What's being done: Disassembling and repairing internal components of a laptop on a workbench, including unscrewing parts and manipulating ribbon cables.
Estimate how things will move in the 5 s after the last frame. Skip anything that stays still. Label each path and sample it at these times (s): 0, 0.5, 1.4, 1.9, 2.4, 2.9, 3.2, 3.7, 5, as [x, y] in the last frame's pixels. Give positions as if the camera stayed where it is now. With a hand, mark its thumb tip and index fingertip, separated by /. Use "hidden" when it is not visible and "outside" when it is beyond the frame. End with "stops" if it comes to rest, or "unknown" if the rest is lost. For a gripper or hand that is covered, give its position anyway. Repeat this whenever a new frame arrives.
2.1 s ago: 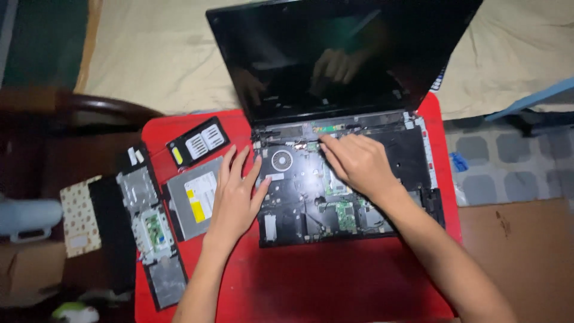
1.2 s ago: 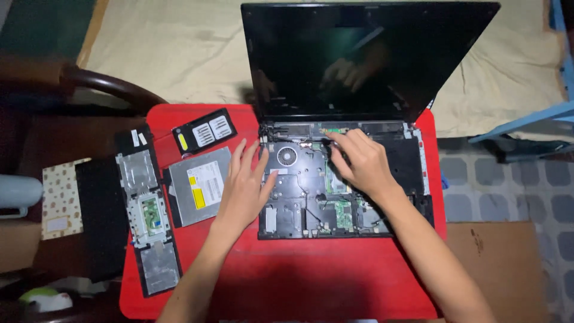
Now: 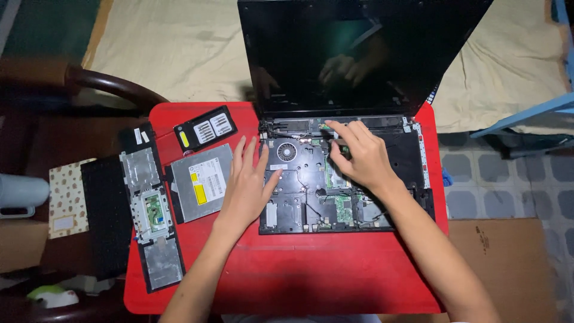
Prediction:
small white cleaning wipe: hidden hidden [343, 142] [342, 138] [343, 141] [348, 140] [357, 138] [354, 138] [351, 138]
right hand: [332, 140]/[329, 127] [332, 138]/[330, 126] [332, 139]/[332, 123] [335, 137]/[333, 128] [334, 138]/[332, 129] [337, 137]/[333, 126] [345, 130]/[342, 123] [338, 130]/[336, 123] [337, 134]/[335, 129]

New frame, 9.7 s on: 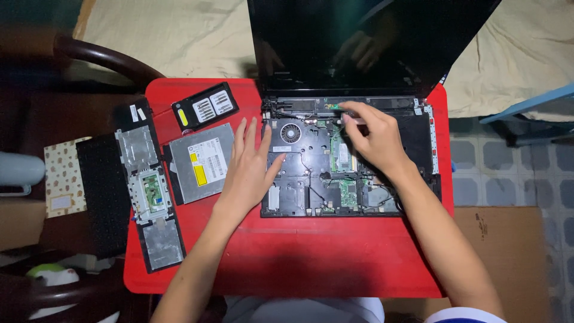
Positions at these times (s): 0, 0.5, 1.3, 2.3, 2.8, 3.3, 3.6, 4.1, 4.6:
small white cleaning wipe: [359, 122] [358, 121] [356, 122] [300, 218] [312, 197] [323, 176] [330, 163] [321, 159] [321, 160]
right hand: [343, 117]/[339, 107] [343, 118]/[339, 105] [343, 119]/[341, 105] [298, 219]/[293, 216] unknown

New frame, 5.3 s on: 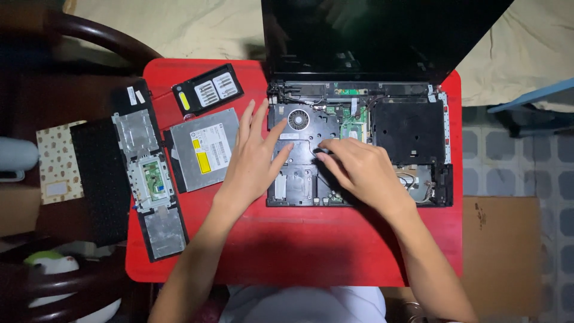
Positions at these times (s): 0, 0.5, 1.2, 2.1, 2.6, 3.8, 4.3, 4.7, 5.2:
small white cleaning wipe: [321, 152] [323, 149] [325, 148] [321, 152] [322, 153] hidden [308, 155] stops
left hand: [290, 145]/[284, 123] [287, 144]/[281, 122] [287, 144]/[281, 122] [287, 145]/[282, 120] [287, 144]/[282, 120] [287, 144]/[282, 121] [276, 137]/[278, 116] [276, 136]/[275, 115] [273, 134]/[270, 110]
right hand: [324, 154]/[319, 146] [325, 154]/[319, 145] [326, 153]/[319, 142] [323, 156]/[317, 147] [321, 158]/[315, 147] [322, 160]/[313, 146] [317, 154]/[301, 148] [321, 157]/[300, 144] [317, 163]/[297, 151]

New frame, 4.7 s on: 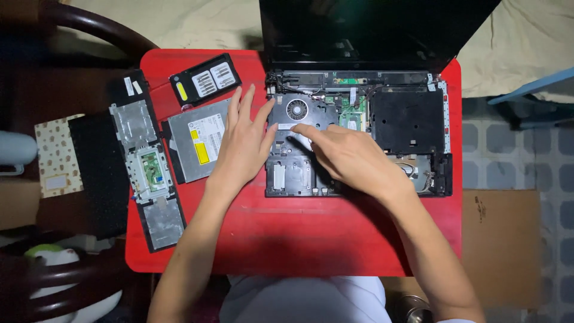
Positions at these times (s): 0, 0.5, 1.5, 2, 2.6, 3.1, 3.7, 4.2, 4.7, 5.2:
right hand: [319, 145]/[299, 132] [315, 151]/[295, 139] [315, 145]/[299, 144] [317, 147]/[307, 149] [312, 142]/[316, 146] [315, 142]/[307, 141] [316, 144]/[303, 136] [314, 149]/[306, 143] stops

